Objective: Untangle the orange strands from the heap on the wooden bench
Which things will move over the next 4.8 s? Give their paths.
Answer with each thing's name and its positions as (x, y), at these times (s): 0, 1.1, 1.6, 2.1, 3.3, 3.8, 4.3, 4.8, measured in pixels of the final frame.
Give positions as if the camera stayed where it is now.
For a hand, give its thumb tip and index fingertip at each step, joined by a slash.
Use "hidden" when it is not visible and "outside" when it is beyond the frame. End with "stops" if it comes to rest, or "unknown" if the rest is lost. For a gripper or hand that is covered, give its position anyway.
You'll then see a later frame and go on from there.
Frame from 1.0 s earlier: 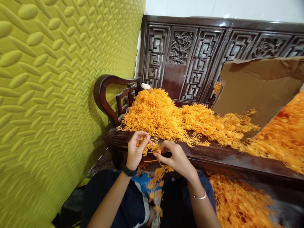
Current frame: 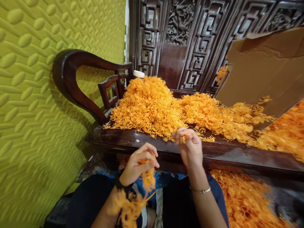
tangled bunch of orange strands: (147, 181) (153, 164) (151, 180) (149, 177) (150, 175) (146, 179) (147, 183) (147, 186)
left hand: (154, 159)/(155, 167) (152, 157)/(150, 153) (161, 159)/(162, 157) (156, 153)/(157, 155) (159, 163)/(157, 161) (154, 162)/(147, 164) (154, 166)/(143, 166) (151, 169)/(142, 168)
right hand: (182, 135)/(179, 137) (161, 168)/(159, 162) (166, 149)/(166, 142) (185, 132)/(186, 127) (163, 154)/(160, 164) (165, 149)/(169, 162) (164, 153)/(171, 167) (168, 146)/(172, 164)

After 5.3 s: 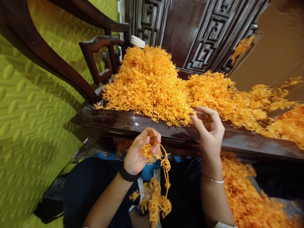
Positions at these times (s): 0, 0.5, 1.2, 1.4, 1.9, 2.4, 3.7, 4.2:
tangled bunch of orange strands: (156, 166) (159, 149) (165, 157) (165, 160) (162, 152) (161, 152) (169, 159) (166, 162)
left hand: (151, 137)/(155, 137) (154, 136)/(161, 130) (171, 166)/(169, 138) (169, 161)/(164, 148) (170, 153)/(163, 148) (169, 144)/(164, 146) (180, 163)/(176, 161) (175, 157)/(168, 161)
right hand: (194, 118)/(195, 109) (163, 152)/(162, 139) (175, 146)/(175, 144) (186, 149)/(189, 142) (171, 159)/(173, 154) (182, 131)/(181, 136) (178, 157)/(179, 157) (176, 140)/(176, 147)

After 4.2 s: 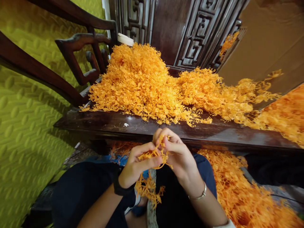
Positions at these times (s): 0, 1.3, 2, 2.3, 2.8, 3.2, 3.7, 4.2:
tangled bunch of orange strands: (153, 162) (156, 155) (155, 156) (155, 158) (161, 160) (155, 156) (152, 157) (152, 155)
left hand: (162, 157)/(157, 161) (159, 145)/(157, 149) (163, 146)/(162, 148) (166, 154)/(165, 157) (170, 154)/(169, 157) (158, 142)/(162, 146) (156, 142)/(158, 136) (158, 143)/(160, 139)
right hand: (162, 140)/(163, 146) (186, 121)/(181, 117) (168, 141)/(173, 146) (176, 136)/(176, 142) (232, 116)/(233, 111) (190, 120)/(188, 114) (160, 151)/(157, 145) (164, 145)/(164, 145)

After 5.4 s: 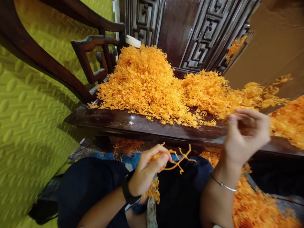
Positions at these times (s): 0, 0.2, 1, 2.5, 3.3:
tangled bunch of orange strands: (161, 163) (158, 156) (157, 152) (170, 151) (169, 154)
left hand: (167, 154)/(170, 162) (162, 143)/(164, 148) (161, 155)/(164, 139) (173, 156)/(173, 146) (170, 149)/(171, 147)
right hand: (232, 112)/(237, 109) (202, 116)/(202, 115) (165, 152)/(155, 148) (187, 128)/(184, 133) (175, 163)/(172, 145)

